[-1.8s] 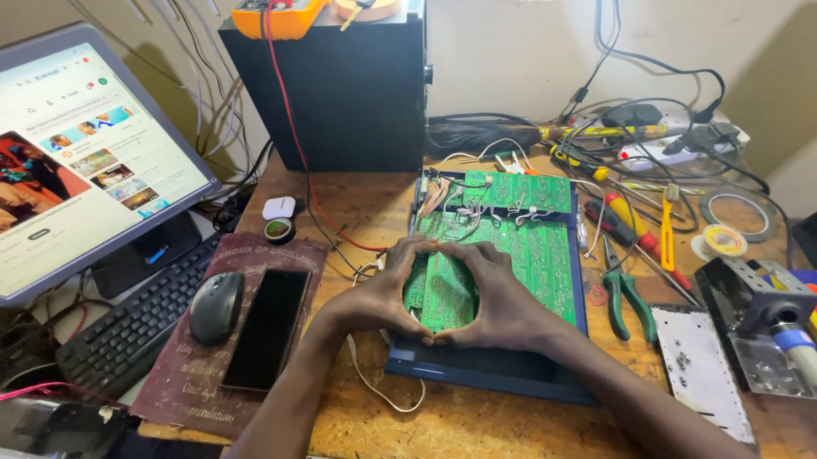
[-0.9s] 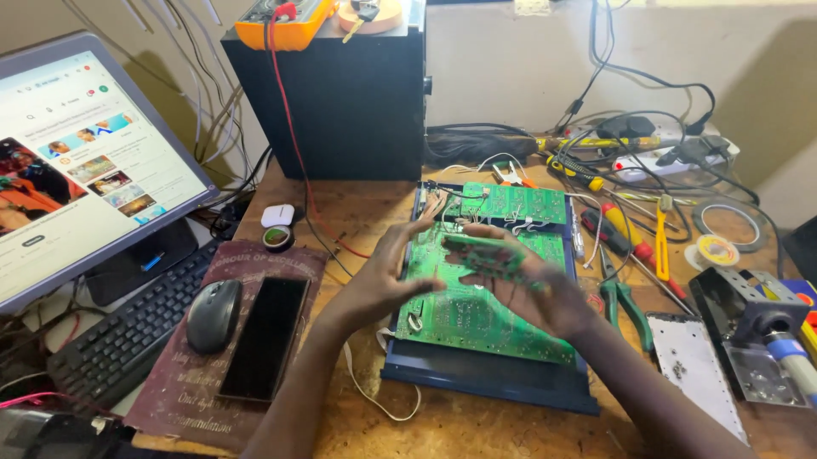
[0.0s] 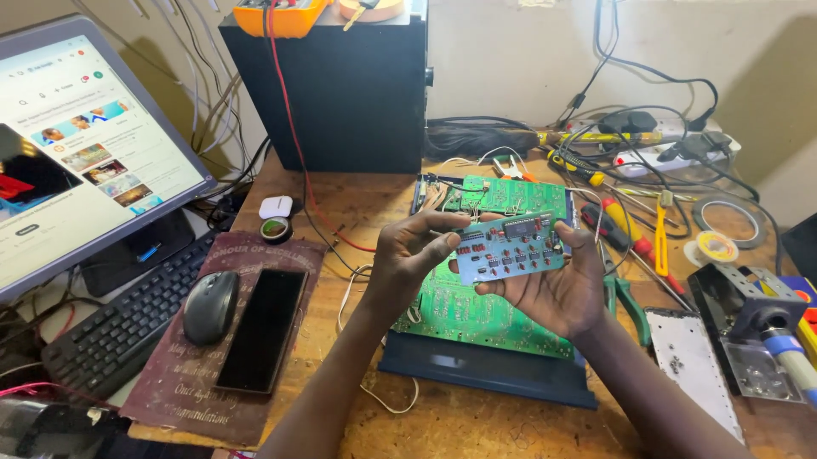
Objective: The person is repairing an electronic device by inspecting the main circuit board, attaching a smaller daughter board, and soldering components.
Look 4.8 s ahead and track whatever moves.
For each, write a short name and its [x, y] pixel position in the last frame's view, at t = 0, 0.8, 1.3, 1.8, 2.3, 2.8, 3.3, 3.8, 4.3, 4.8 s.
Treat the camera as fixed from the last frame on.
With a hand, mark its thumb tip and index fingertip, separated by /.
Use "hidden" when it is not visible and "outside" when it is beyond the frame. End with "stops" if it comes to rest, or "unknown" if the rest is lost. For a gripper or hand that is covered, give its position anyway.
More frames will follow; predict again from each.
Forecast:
small green daughter circuit board: [508, 247] [481, 227] [478, 231] [483, 234] [486, 235] [488, 232] [489, 277] [476, 291] stops
left hand: [461, 237]/[468, 219] [431, 220]/[437, 204] [430, 222]/[436, 204] [438, 231]/[441, 214] [443, 238]/[446, 221] [436, 226]/[445, 216] [502, 257]/[503, 230] [481, 257]/[484, 241] [476, 254]/[483, 241] [472, 251]/[482, 243]
right hand: [567, 228]/[485, 214] [544, 237]/[501, 211] [531, 245]/[498, 214] [535, 238]/[508, 218] [537, 237]/[513, 226] [545, 243]/[508, 206] [519, 257]/[493, 236] [504, 259]/[482, 250] [507, 256]/[484, 256] [506, 253]/[484, 255]

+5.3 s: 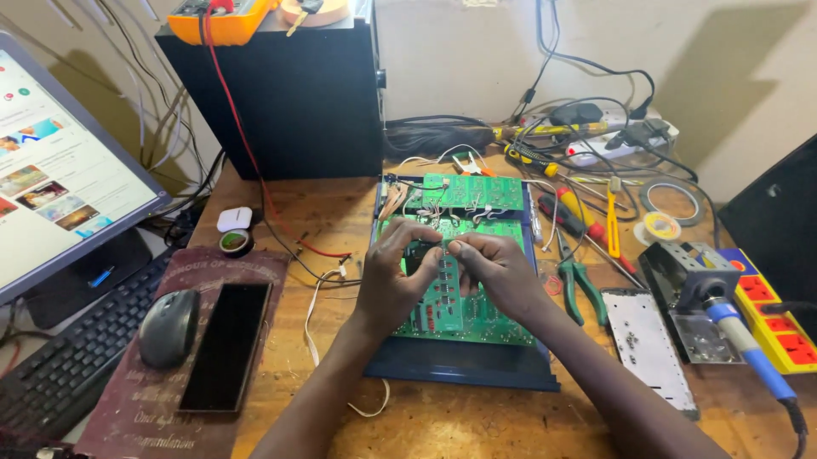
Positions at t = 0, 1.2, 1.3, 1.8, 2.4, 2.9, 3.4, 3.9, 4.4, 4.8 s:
left hand: [437, 249]/[439, 238] [438, 246]/[443, 240] [438, 247]/[443, 242] [446, 260]/[440, 245] [447, 264]/[438, 244] [440, 256]/[439, 241] [438, 249]/[442, 241] [437, 252]/[444, 242] [443, 261]/[441, 244] [441, 260]/[440, 247]
right hand: [462, 246]/[445, 252] [462, 249]/[451, 244] [464, 249]/[451, 246] [466, 252]/[450, 239] [465, 253]/[449, 235] [471, 253]/[452, 245] stops

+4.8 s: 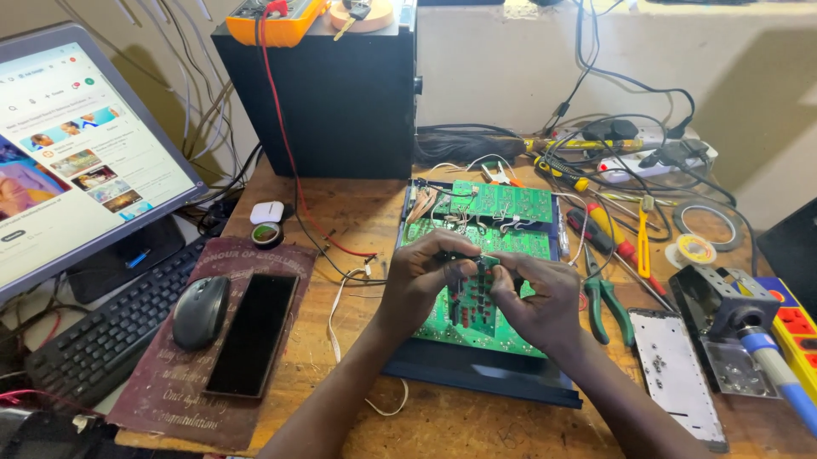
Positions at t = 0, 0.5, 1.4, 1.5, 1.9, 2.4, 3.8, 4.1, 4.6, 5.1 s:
small green daughter circuit board: [474, 297] [469, 300] [472, 299] [469, 300] [464, 304] [456, 306] [478, 303] [487, 303] [490, 305] [492, 321]
left hand: [476, 265]/[476, 253] [475, 259]/[475, 253] [467, 256]/[473, 238] [472, 258]/[474, 242] [471, 253]/[473, 246] [469, 250]/[475, 243] [478, 254]/[477, 250] [481, 255]/[480, 251] [479, 249]/[479, 250] [480, 264]/[481, 258]
right hand: [496, 261]/[484, 250] [494, 266]/[481, 255] [509, 251]/[490, 248] [504, 252]/[487, 251] [496, 257]/[482, 257] stops

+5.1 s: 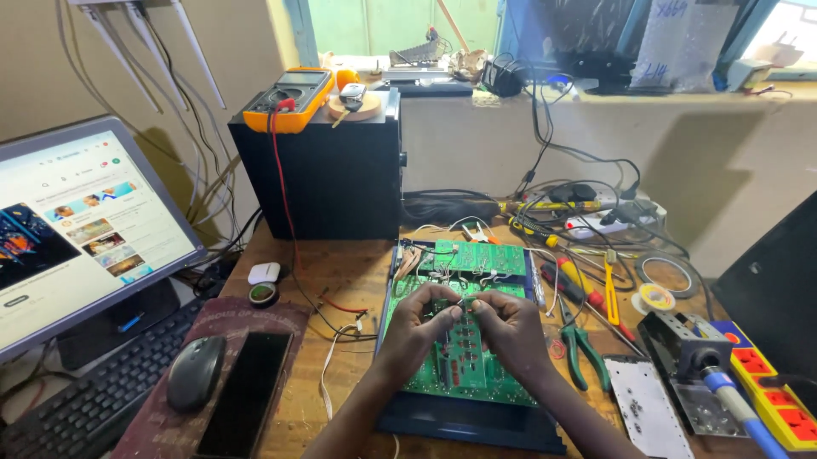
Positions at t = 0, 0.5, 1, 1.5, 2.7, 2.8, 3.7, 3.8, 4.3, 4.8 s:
small green daughter circuit board: [460, 347] [465, 352] [471, 353] [470, 352] [478, 381] stops
blue device chassis with large green circuit board: [462, 339] [462, 339] [462, 339] [462, 339] [461, 334] [456, 332] [434, 369] [434, 371] [444, 379] [462, 338]
left hand: [459, 311]/[460, 306] [462, 315]/[461, 300] [460, 319]/[461, 305] [456, 320]/[455, 313] [345, 315]/[350, 305] [357, 316]/[363, 304] [354, 333]/[348, 325] [358, 331]/[353, 325] [368, 329]/[365, 337] [369, 302]/[377, 302]
right hand: [474, 301]/[464, 313] [476, 306]/[463, 309] [475, 307]/[465, 315] [477, 308]/[473, 325] [514, 307]/[526, 310] [508, 303]/[521, 308] [491, 337]/[504, 322] [492, 341]/[506, 325] [505, 351]/[518, 316] [514, 314]/[531, 289]

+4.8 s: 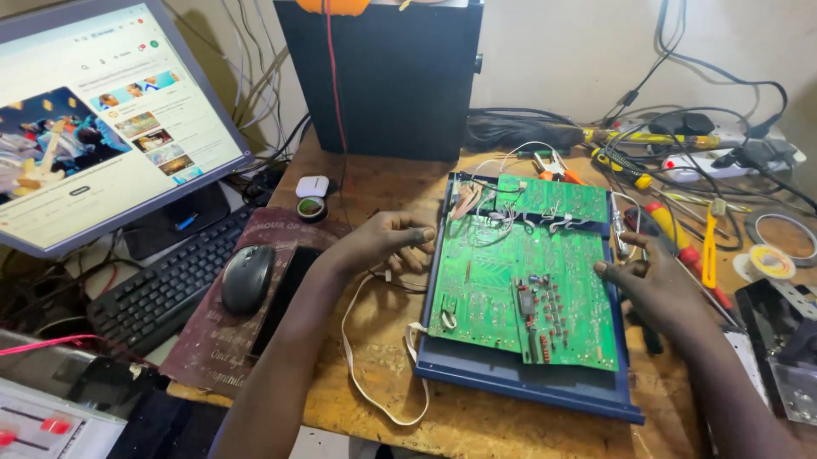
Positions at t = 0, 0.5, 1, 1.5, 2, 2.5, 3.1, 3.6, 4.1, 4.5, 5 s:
tiny black screw spacer: hidden hidden hidden hidden hidden hidden hidden [515, 226] [576, 221] [565, 225] hidden
left hand: [432, 235]/[438, 234] [340, 276]/[355, 273] [329, 355]/[324, 330] [341, 362]/[331, 347] [346, 356]/[336, 352] [340, 362]/[335, 354] [357, 334]/[348, 322] [515, 235]/[510, 230] [573, 231]/[573, 219] [557, 228]/[559, 225] [478, 208]/[475, 205]
right hand: [598, 266]/[621, 238] [542, 256]/[544, 224] [405, 258]/[407, 250] [417, 270]/[416, 261] [420, 269]/[416, 259] [417, 269]/[415, 259] [430, 271]/[422, 261] [522, 249]/[522, 235] [585, 227]/[583, 219] [598, 232]/[597, 223] [627, 270]/[624, 262]

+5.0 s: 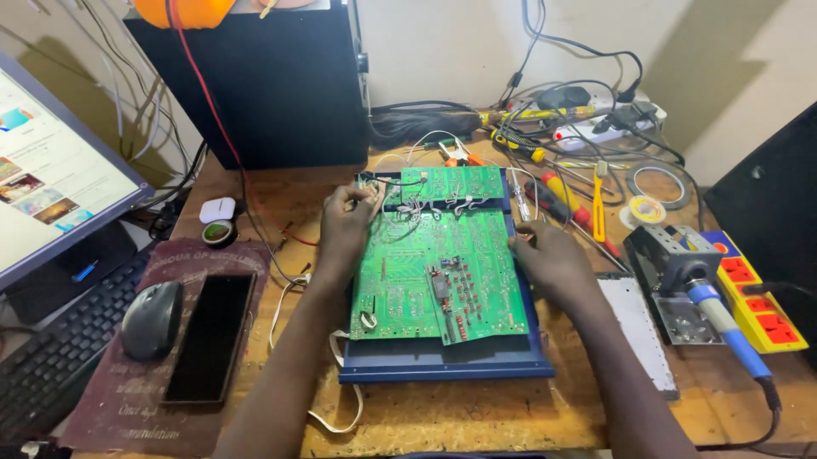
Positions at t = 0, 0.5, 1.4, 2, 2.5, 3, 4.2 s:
blue device chassis with large green circuit board: [437, 268] [378, 276] [384, 254] [500, 137] [533, 137] [556, 146] [431, 258]
tiny black screw spacer: hidden hidden hidden [296, 165] [307, 195] hidden hidden
left hand: [373, 204]/[372, 202] [308, 198]/[312, 195] [301, 190]/[302, 189] [294, 173]/[293, 173] [301, 202]/[304, 202] [377, 213]/[376, 213] [314, 187]/[313, 189]
right hand: [518, 238]/[518, 231] [461, 256]/[464, 226] [454, 253]/[458, 214] [578, 140]/[566, 130] [614, 149]/[588, 130] [642, 159]/[628, 154] [502, 256]/[504, 226]

